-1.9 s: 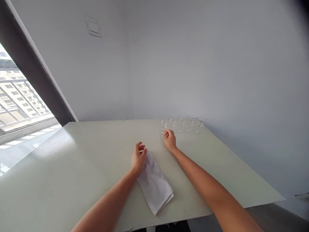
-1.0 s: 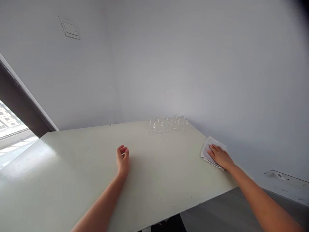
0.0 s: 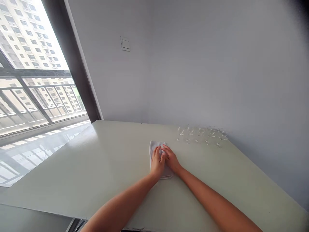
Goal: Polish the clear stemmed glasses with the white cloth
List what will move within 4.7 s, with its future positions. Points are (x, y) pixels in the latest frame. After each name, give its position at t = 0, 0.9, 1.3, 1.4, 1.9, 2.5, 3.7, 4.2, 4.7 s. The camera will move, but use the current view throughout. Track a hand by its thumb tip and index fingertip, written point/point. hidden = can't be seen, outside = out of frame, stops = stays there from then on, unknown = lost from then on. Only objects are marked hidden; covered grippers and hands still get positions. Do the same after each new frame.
white cloth: (158, 158) (123, 135) (71, 151) (63, 156) (108, 171) (191, 184) (195, 184) stops
clear stemmed glass: (180, 133) (180, 133) (180, 133) (180, 133) (180, 133) (180, 133) (175, 132) (119, 132) (115, 132)
clear stemmed glass: (189, 134) (189, 134) (189, 134) (189, 134) (189, 134) (189, 134) (185, 132) (168, 138) (164, 145)
left hand: (163, 154)/(161, 147) (127, 137)/(127, 134) (80, 151)/(76, 150) (75, 155)/(70, 155) (116, 175)/(113, 168) (200, 192)/(197, 177) (176, 137)/(176, 137) (124, 133)/(123, 134) unknown
right hand: (164, 155)/(160, 150) (181, 164)/(178, 164) (181, 165)/(178, 164) (181, 164)/(178, 164) (183, 164)/(180, 163) (190, 160)/(188, 158) (179, 137)/(179, 135) (161, 143)/(162, 141) (158, 150)/(158, 149)

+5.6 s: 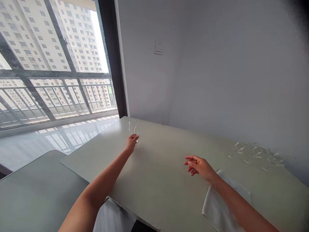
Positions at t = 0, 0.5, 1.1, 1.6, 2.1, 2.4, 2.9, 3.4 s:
clear stemmed glass: (237, 150) (237, 150) (237, 150) (214, 147) (157, 154) (128, 142) (124, 137) (121, 138)
left hand: (140, 136)/(139, 136) (133, 134)/(132, 134) (152, 153)/(152, 152) (160, 161)/(164, 163) (164, 157)/(162, 158) (135, 141)/(134, 144) (130, 140)/(128, 141) (126, 144)/(122, 139)
right hand: (187, 162)/(185, 158) (211, 175)/(209, 174) (246, 166)/(244, 161) (207, 152)/(206, 148) (171, 171)/(168, 154) (196, 167)/(192, 161) (244, 172)/(242, 169) (245, 158)/(252, 155)

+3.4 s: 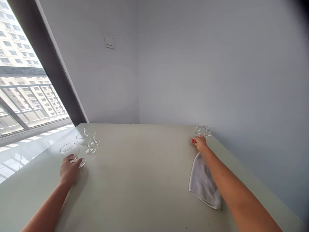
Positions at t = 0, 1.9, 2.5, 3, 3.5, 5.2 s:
white cloth: (205, 183) (205, 183) (205, 183) (205, 183) (205, 183) (137, 152)
clear stemmed glass: (197, 132) (62, 168) stops
clear stemmed glass: (208, 133) (208, 133) (205, 133) (151, 150) (89, 186) (51, 187)
right hand: (193, 137)/(196, 134) (210, 144)/(210, 143) (199, 133)/(199, 133) (150, 160)/(148, 152) (129, 195)/(124, 181) (131, 162)/(129, 152)

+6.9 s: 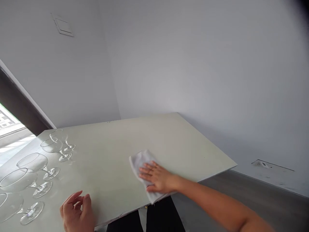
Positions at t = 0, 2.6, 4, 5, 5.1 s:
white cloth: (147, 173) (159, 169) (123, 183) (137, 143) (131, 149)
clear stemmed glass: (12, 206) (12, 206) (4, 215) (120, 143) (119, 144)
left hand: (88, 194)/(82, 193) (102, 216)/(106, 216) (26, 208)/outside (126, 146)/(117, 137) (126, 146)/(117, 137)
right hand: (148, 189)/(140, 174) (162, 175)/(158, 160) (109, 194)/(107, 184) (142, 133)/(144, 137) (135, 136)/(135, 140)

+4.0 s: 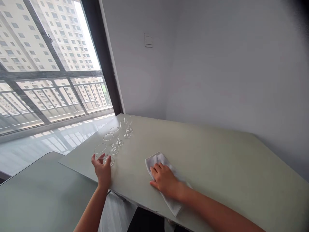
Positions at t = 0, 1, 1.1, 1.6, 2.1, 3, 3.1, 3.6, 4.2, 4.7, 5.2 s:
white cloth: (164, 180) (193, 151) (186, 154) (175, 160) (177, 155) (182, 155) (181, 155) (179, 156) (184, 157) (186, 159) (208, 144)
clear stemmed glass: (103, 154) (169, 142) (168, 142) (164, 148) (167, 150) (169, 147) (169, 147) (169, 147) (173, 150) (178, 155) (178, 151)
left hand: (110, 156)/(95, 153) (173, 147)/(167, 135) (173, 147)/(167, 135) (169, 149)/(170, 141) (174, 154)/(172, 147) (173, 150)/(173, 145) (173, 150)/(172, 148) (171, 149)/(173, 144) (174, 154)/(176, 150) (177, 158)/(173, 161) (175, 153)/(174, 159)
right hand: (151, 181)/(150, 171) (198, 143)/(198, 148) (189, 143)/(187, 146) (175, 148)/(172, 152) (178, 156)/(176, 158) (182, 148)/(179, 148) (182, 150)/(179, 150) (180, 147)/(180, 150) (182, 155)/(182, 157) (188, 166)/(186, 166) (210, 151)/(203, 147)

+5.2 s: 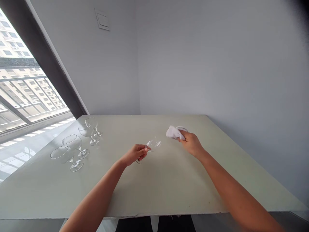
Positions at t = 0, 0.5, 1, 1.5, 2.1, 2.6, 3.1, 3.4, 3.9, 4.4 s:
white cloth: (176, 133) (154, 142) (148, 139) (152, 142) (148, 146) (147, 159) (152, 174) stops
clear stemmed glass: (151, 146) (155, 150) (148, 144) (141, 136) (137, 137) (133, 139) (133, 137) (141, 141) (197, 124) (211, 123)
left hand: (149, 150)/(149, 155) (154, 156)/(149, 159) (148, 146)/(144, 138) (135, 140)/(138, 133) (141, 140)/(143, 142) (145, 143)/(145, 143) (141, 141)/(140, 139) (149, 146)/(150, 142) (152, 150)/(154, 149) (151, 151)/(154, 150)
right hand: (179, 138)/(173, 136) (155, 140)/(154, 147) (155, 138)/(151, 138) (142, 149)/(136, 147) (145, 154)/(140, 154) (151, 145)/(148, 146) (153, 149)/(151, 148) (146, 148)/(145, 149) (194, 129)/(192, 130) (204, 128)/(205, 129)

